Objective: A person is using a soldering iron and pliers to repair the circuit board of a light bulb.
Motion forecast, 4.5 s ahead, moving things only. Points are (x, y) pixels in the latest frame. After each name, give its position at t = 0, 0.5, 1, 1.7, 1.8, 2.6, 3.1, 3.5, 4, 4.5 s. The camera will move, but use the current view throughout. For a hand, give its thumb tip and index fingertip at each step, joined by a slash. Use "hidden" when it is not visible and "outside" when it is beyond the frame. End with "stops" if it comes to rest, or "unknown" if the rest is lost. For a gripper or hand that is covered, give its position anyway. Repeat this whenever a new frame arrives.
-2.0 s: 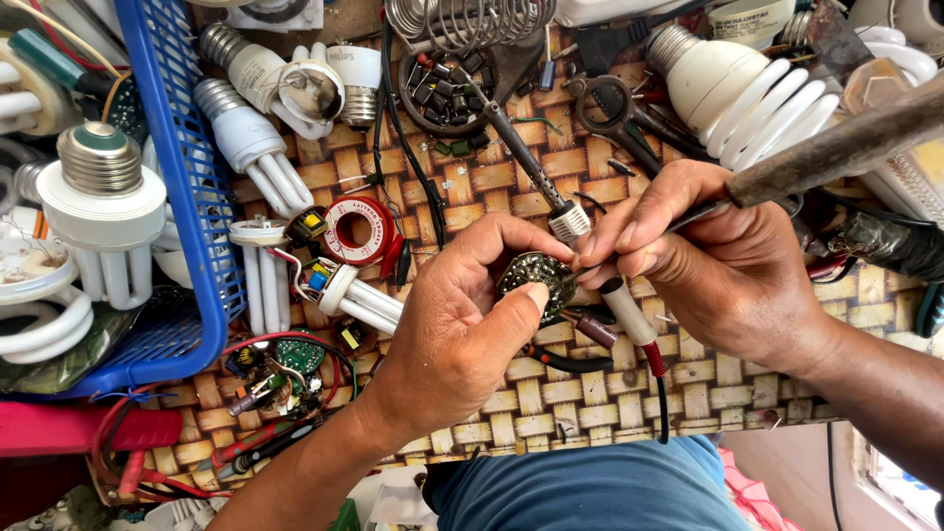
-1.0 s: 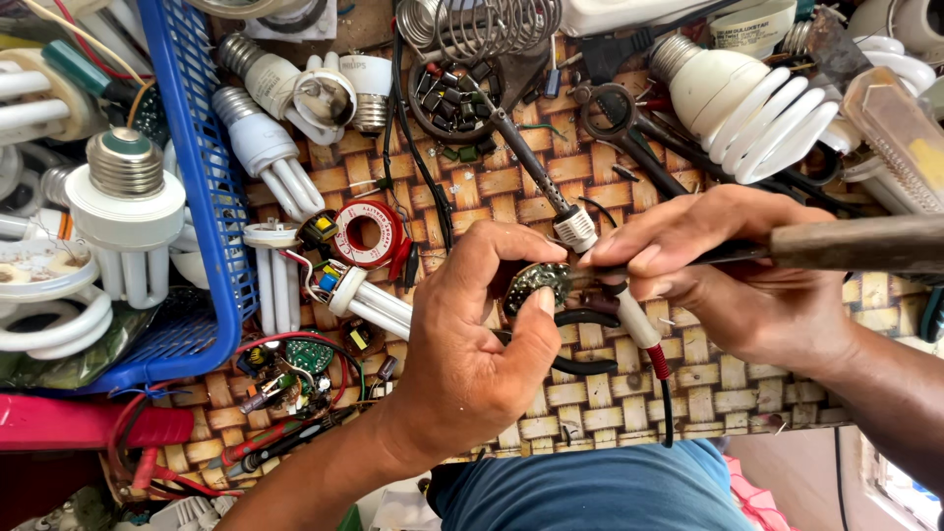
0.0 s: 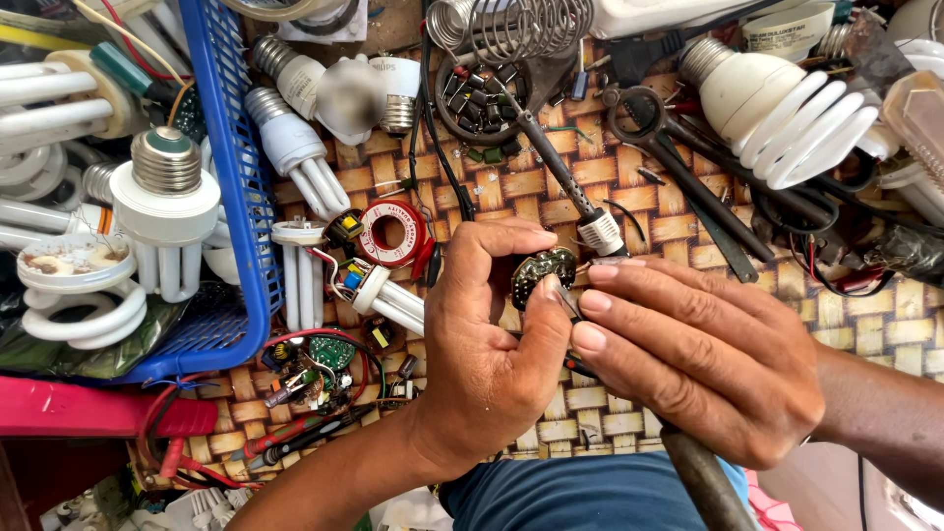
round green circuit board with capacitor: (543, 274) (546, 272) (547, 269) (544, 264) (544, 263) (548, 265) (524, 251) (504, 253) (488, 248) (503, 265)
wooden-handled knife: (671, 431) (670, 423) (669, 416) (699, 407) (694, 402) (747, 380) (714, 287) (674, 207) stops
black-handled needle-nose pliers: (572, 364) (572, 364) (572, 364) (572, 364) (572, 364) (572, 364) (572, 364) (546, 370) (585, 383) (617, 280)
left hand: (543, 285)/(544, 245) (543, 280)/(544, 241) (548, 279)/(545, 240) (547, 275)/(547, 236) (544, 274)/(548, 236) (554, 272)/(557, 236) (532, 258)/(527, 224) (506, 259)/(506, 221) (494, 254)/(486, 208) (510, 272)/(496, 229)
right hand: (611, 386)/(582, 336) (626, 375)/(587, 327) (621, 366)/(583, 318) (629, 362)/(600, 318) (624, 355)/(594, 314) (653, 333)/(644, 286) (702, 230)/(674, 218) (550, 393)/(576, 333) (590, 379)/(636, 369) (612, 301)/(665, 297)

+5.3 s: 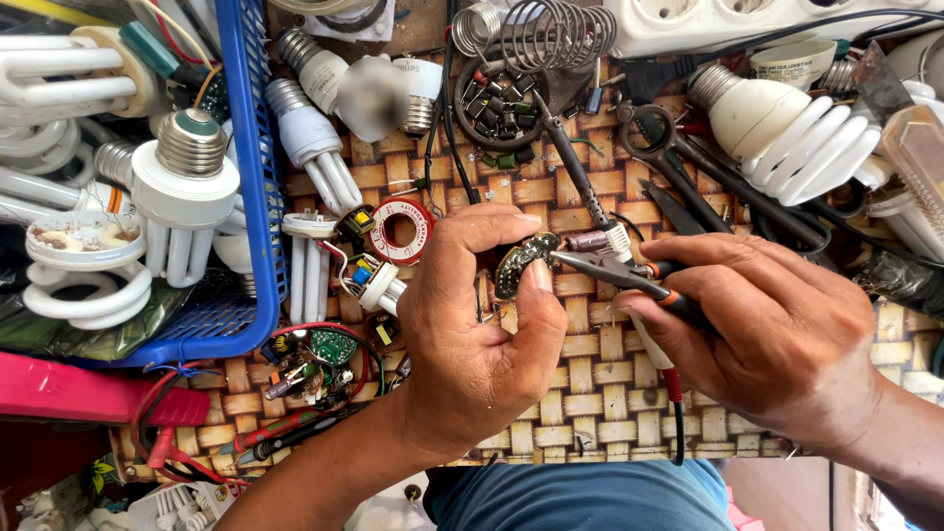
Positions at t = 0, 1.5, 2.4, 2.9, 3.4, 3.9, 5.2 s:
round green circuit board with capacitor: (525, 263) (549, 264) (572, 273) (565, 267) (566, 269) (555, 268) (530, 240)
wooden-handled knife: (679, 217) (679, 217) (679, 217) (679, 217) (679, 217) (679, 217) (732, 273)
black-handled needle-nose pliers: (637, 279) (655, 280) (680, 278) (669, 277) (663, 283) (652, 280) (591, 338)
left hand: (530, 272)/(522, 226) (550, 276)/(559, 229) (577, 284)/(583, 238) (567, 281)/(576, 235) (564, 285)/(570, 239) (558, 281)/(560, 235) (530, 251)/(527, 206)
right hand: (623, 304)/(681, 308) (651, 306)/(711, 307) (675, 308)/(676, 299) (661, 301)/(664, 319) (659, 306)/(687, 348) (662, 300)/(654, 341) (707, 225)/(725, 210)

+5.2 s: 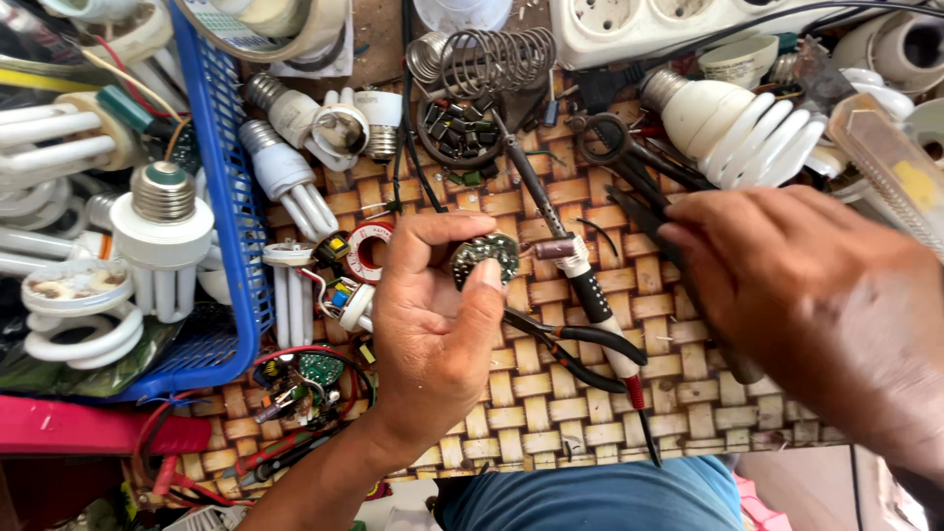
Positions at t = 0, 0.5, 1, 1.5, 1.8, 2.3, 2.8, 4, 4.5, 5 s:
round green circuit board with capacitor: (485, 258) (488, 263) (503, 277) (510, 284) (513, 291) (518, 298) (522, 301) (518, 289) (533, 294) (533, 303)
wooden-handled knife: (690, 274) (651, 241) (814, 329) (787, 388) (680, 429) (724, 365) (733, 363) (817, 322) (787, 311) (782, 338)
left hand: (487, 268)/(480, 226) (491, 271)/(487, 235) (504, 285)/(508, 243) (514, 292)/(514, 254) (517, 300)/(513, 260) (519, 307)/(519, 272) (522, 310)/(520, 277) (522, 306)/(522, 261) (541, 311)/(543, 261) (552, 317)/(550, 272)
right hand: (665, 228)/(682, 212) (669, 276)/(641, 219) (741, 332)/(735, 280) (665, 333)/(660, 320) (604, 395)/(580, 345) (613, 344)/(594, 322) (620, 341)/(589, 322) (695, 308)/(661, 269) (675, 317)/(643, 305) (674, 330)/(643, 324)

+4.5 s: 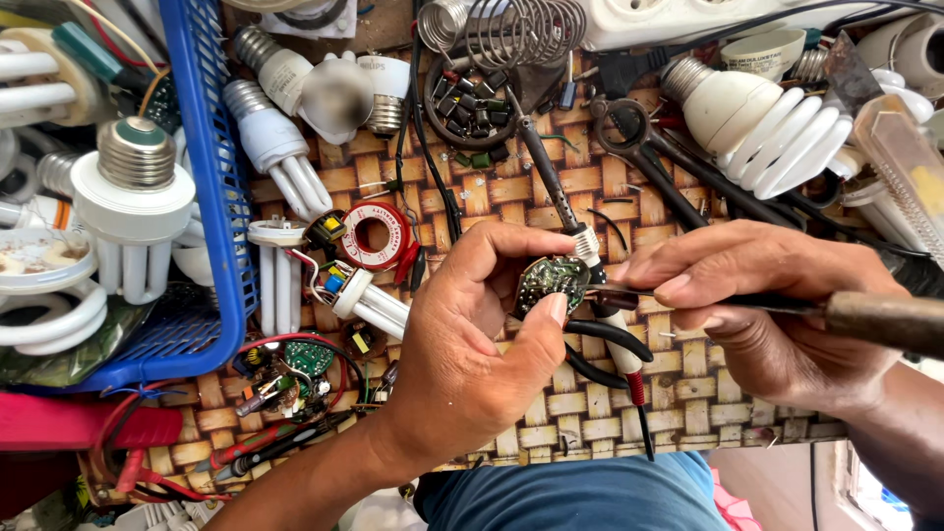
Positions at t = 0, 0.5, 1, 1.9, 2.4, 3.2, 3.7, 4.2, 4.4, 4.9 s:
round green circuit board with capacitor: (553, 283) (551, 293) (548, 291) (554, 292) (567, 293) (559, 287) (545, 277) (539, 276) (534, 272) (546, 296)
wooden-handled knife: (829, 311) (816, 338) (792, 345) (783, 354) (817, 335) (800, 287) (837, 264) (763, 184) (696, 169) (688, 191)
left hand: (561, 302)/(565, 248) (571, 308)/(572, 260) (561, 304)/(573, 264) (565, 303)/(578, 268) (569, 303)/(583, 266) (559, 291)/(569, 255) (543, 287)/(547, 244) (534, 299)/(536, 241) (532, 293)/(529, 239) (549, 317)/(539, 259)
right hand: (708, 313)/(670, 299) (702, 327)/(664, 319) (687, 332)/(645, 319) (701, 300)/(644, 329) (686, 320)/(661, 317) (656, 286)/(637, 272) (697, 256)/(678, 245) (684, 236)/(686, 198) (680, 259)/(715, 191) (680, 288)/(685, 254)

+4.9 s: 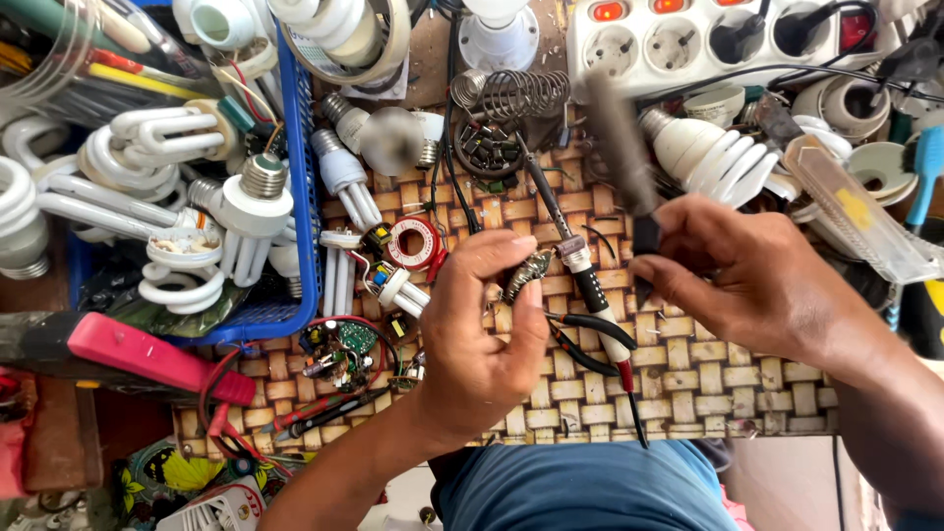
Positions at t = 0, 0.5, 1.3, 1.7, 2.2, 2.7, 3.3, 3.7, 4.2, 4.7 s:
round green circuit board with capacitor: (527, 274) (523, 294) (551, 264) (547, 271) (544, 269) (549, 269) stops
wooden-handled knife: (642, 209) (793, 191) (745, 216) (734, 230) (730, 228) (735, 224) (758, 235) (752, 254) (732, 252) (733, 269)
left hand: (529, 289)/(521, 249) (519, 305)/(526, 261) (550, 275)/(546, 232) (550, 286)/(548, 240) (551, 280)/(545, 239) (555, 271)/(551, 239) (563, 287)/(562, 242) (558, 281)/(566, 238) (557, 278)/(583, 247) (552, 268)/(577, 243)
right hand: (639, 282)/(643, 257) (689, 268)/(690, 244) (626, 228)/(662, 231) (632, 250)/(659, 244) (621, 249)/(656, 244) (621, 245)/(652, 247) (643, 251)/(670, 240) (641, 272)/(666, 253) (642, 275)/(653, 255) (641, 280)/(649, 263)

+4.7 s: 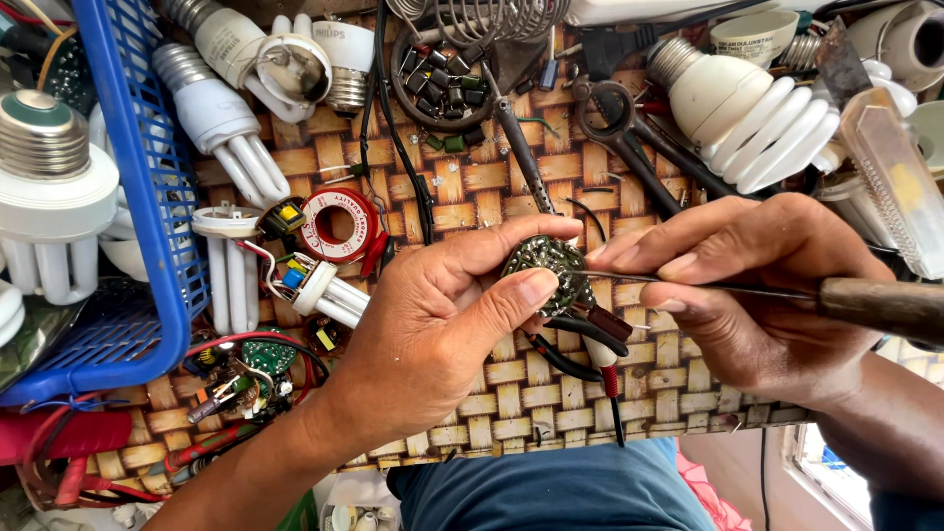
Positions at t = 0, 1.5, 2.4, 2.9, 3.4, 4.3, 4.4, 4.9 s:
round green circuit board with capacitor: (546, 271) (536, 274) (532, 275) (530, 272) (532, 270) (529, 274) (529, 274) (527, 263)
wooden-handled knife: (820, 296) (783, 285) (767, 308) (787, 312) (771, 323) (747, 358) (742, 364) (707, 380)
left hand: (545, 278)/(576, 233) (539, 296)/(570, 238) (541, 291)/(576, 249) (538, 292)/(567, 237) (551, 298)/(570, 239) (544, 291)/(573, 250) (540, 293)/(571, 251) (540, 278)/(569, 237)
right hand: (672, 297)/(685, 272) (656, 293)/(670, 269) (658, 309)/(662, 285) (651, 301)/(674, 277) (633, 300)/(662, 283) (650, 328)/(632, 308) (654, 339)/(632, 319) (614, 338)/(614, 303)

